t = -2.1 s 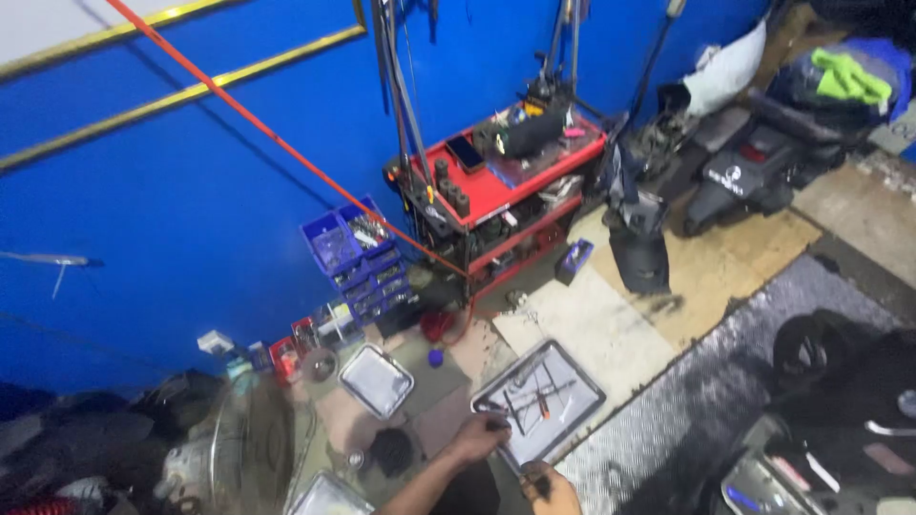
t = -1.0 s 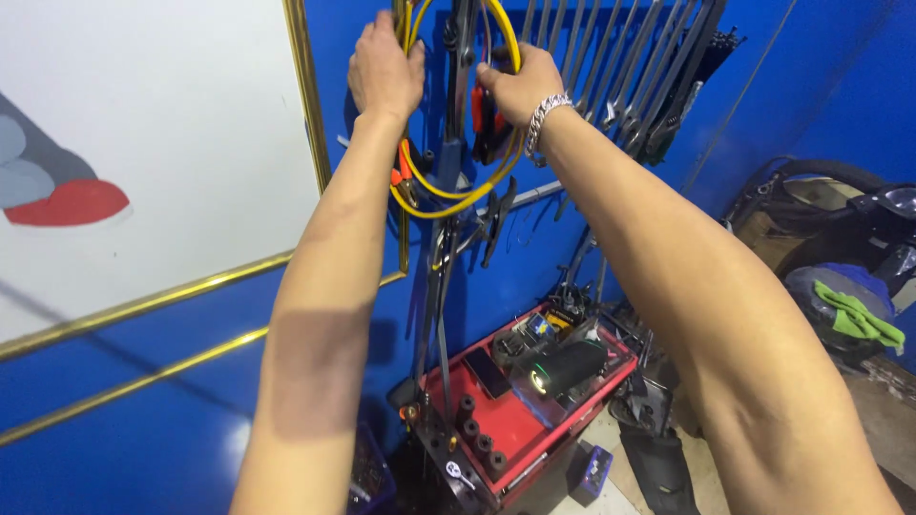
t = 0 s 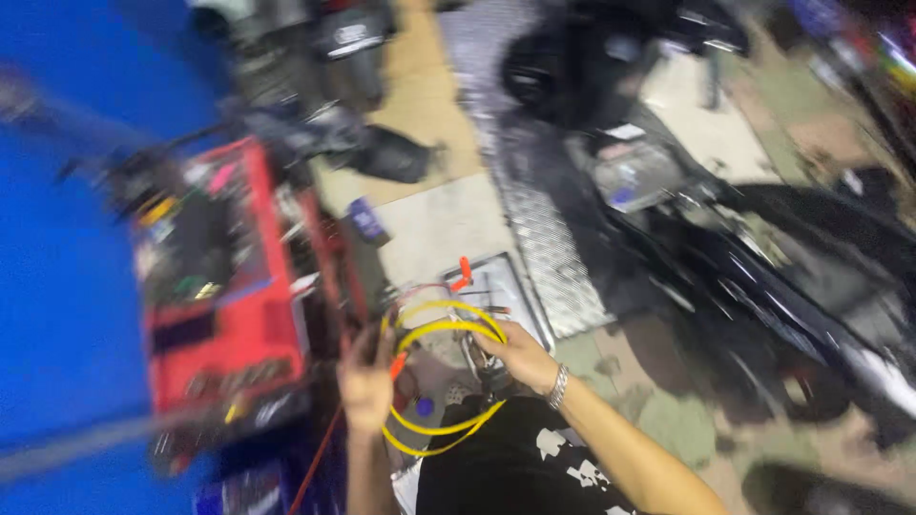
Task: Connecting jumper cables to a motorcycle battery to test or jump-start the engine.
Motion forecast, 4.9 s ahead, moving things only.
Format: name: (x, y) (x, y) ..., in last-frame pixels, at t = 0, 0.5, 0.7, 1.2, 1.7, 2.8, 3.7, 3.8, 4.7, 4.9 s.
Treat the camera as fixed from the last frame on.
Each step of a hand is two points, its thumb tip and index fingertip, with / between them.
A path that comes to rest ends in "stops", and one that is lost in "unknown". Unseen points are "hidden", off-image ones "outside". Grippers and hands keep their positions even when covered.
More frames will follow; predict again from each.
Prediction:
yellow jumper cables with clamps: (447, 329) (641, 394) (670, 412) (659, 382) (771, 426) outside (783, 463) (725, 411) (650, 290) (625, 273)
left hand: (389, 332)/(390, 328) (625, 248)/(613, 261) (669, 260)/(662, 269) (604, 223)/(613, 241) (611, 244)/(609, 251) (905, 513)/(884, 455) (764, 455)/(736, 443) (707, 414)/(683, 410) (607, 302)/(588, 306) (574, 276)/(558, 283)
right hand: (475, 335)/(471, 344) (715, 342)/(722, 355) (762, 375)/(757, 382) (736, 481)/(728, 482) outside (908, 494)/(878, 474) (738, 443)/(737, 460) (689, 392)/(690, 411) (634, 258)/(632, 275) (605, 250)/(601, 264)

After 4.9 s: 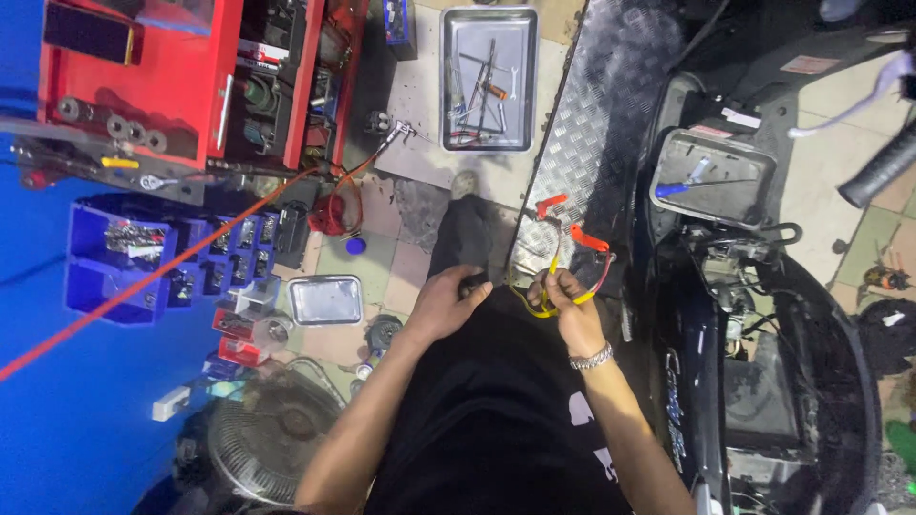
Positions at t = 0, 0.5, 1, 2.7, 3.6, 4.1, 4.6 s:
yellow jumper cables with clamps: (551, 309) (482, 220) (413, 209) (411, 330) (483, 278) (490, 271) (506, 260)
blue and black battery: (399, 27) (399, 27) (384, 45) (526, 304) (551, 243) (560, 221) (560, 221)
left hand: (491, 282)/(478, 271) (402, 85)/(383, 86) (394, 36)/(362, 26) (539, 300)/(541, 302) (542, 228)/(562, 223) (514, 236)/(510, 231) (556, 249)/(541, 248)
right hand: (551, 273)/(537, 282) (488, 212)/(481, 215) (394, 220)/(377, 221) (418, 319)/(412, 329) (479, 276)/(475, 266) (488, 267)/(490, 258) (515, 262)/(514, 255)

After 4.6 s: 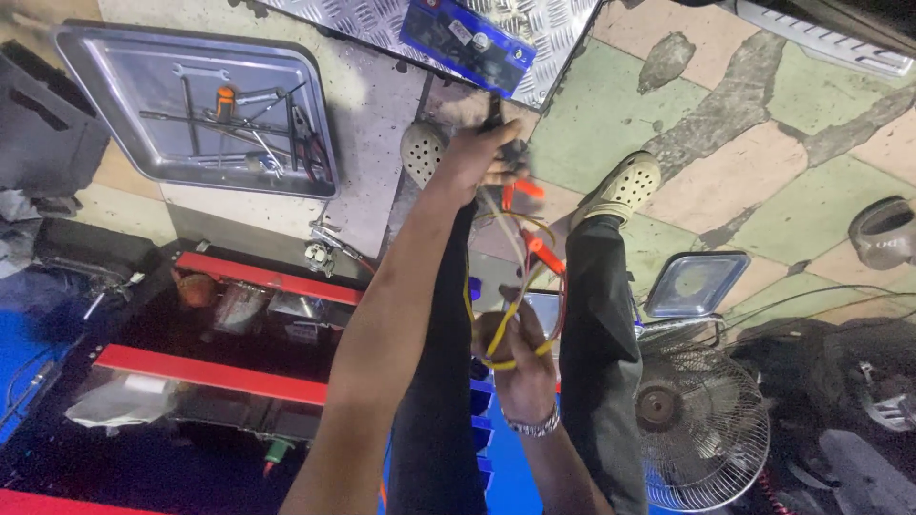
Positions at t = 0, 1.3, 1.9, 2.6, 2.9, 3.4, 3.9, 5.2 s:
yellow jumper cables with clamps: (508, 315) (522, 262) (614, 361) hidden hidden hidden hidden hidden
left hand: (522, 127)/(516, 140) (536, 54)/(509, 51) outside/(651, 500) unknown
right hand: (511, 324)/(501, 292) (526, 289)/(528, 254) outside unknown

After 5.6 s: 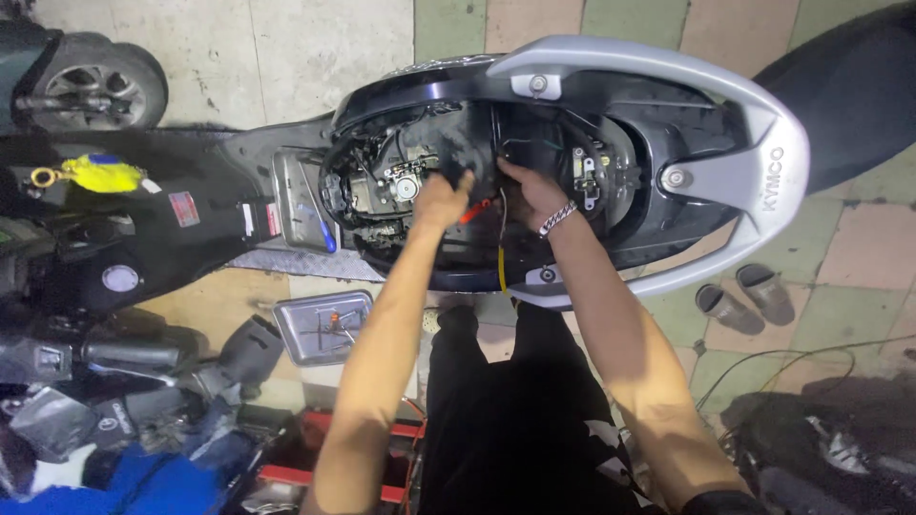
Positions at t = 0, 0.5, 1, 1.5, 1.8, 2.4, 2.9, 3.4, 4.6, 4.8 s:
yellow jumper cables with clamps: (502, 267) (508, 270) (501, 283) (482, 276) (486, 276) (485, 279) (479, 286) (458, 279) (509, 303) (482, 302)
red battery lead: (536, 221) (536, 221) (524, 212) (525, 219) (536, 223) (539, 227) (543, 228) (527, 246) hidden hidden
left hand: (474, 169)/(454, 182) (455, 200)/(449, 184) (471, 203)/(467, 199) (477, 210)/(467, 185) (478, 219)/(479, 206) (481, 213)/(483, 214) (473, 239)/(474, 191) (426, 323)/(415, 308) (418, 316)/(421, 314) (399, 289)/(395, 282)
right hand: (493, 160)/(495, 170) (531, 189)/(540, 176) (532, 220)/(539, 209) (531, 225)/(528, 225) (534, 224)/(532, 222) (534, 228)/(532, 227) (535, 237)/(543, 225) (494, 344)/(493, 333) (470, 244)/(470, 244) (436, 251)/(437, 250)

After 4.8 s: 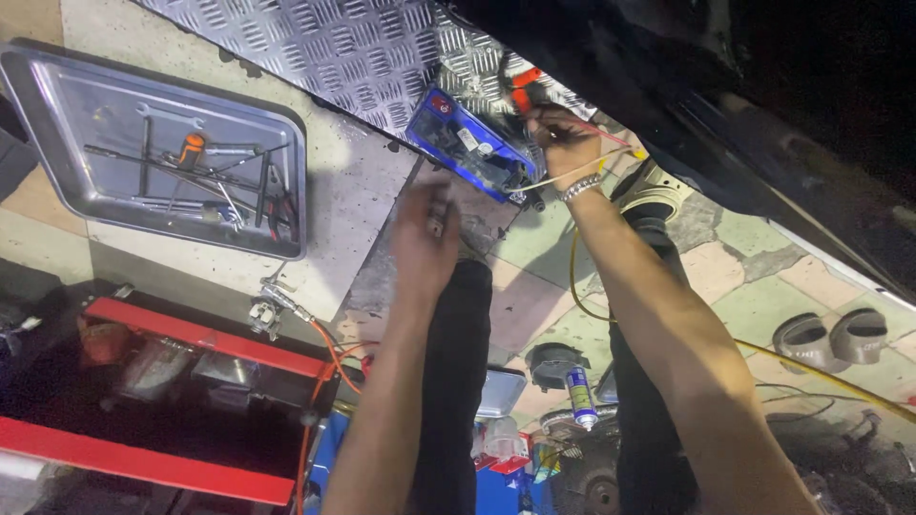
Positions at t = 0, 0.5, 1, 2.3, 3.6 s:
yellow jumper cables with clamps: (575, 272) (582, 265) (585, 164) (648, 311) (648, 311)
left hand: (450, 202)/(448, 180) (483, 142)/(496, 76) (439, 104)/(417, 84) (452, 218)/(402, 175) unknown
right hand: (531, 122)/(532, 120) (505, 149)/(504, 133) (558, 203)/(564, 184) (558, 283)/(558, 271) unknown

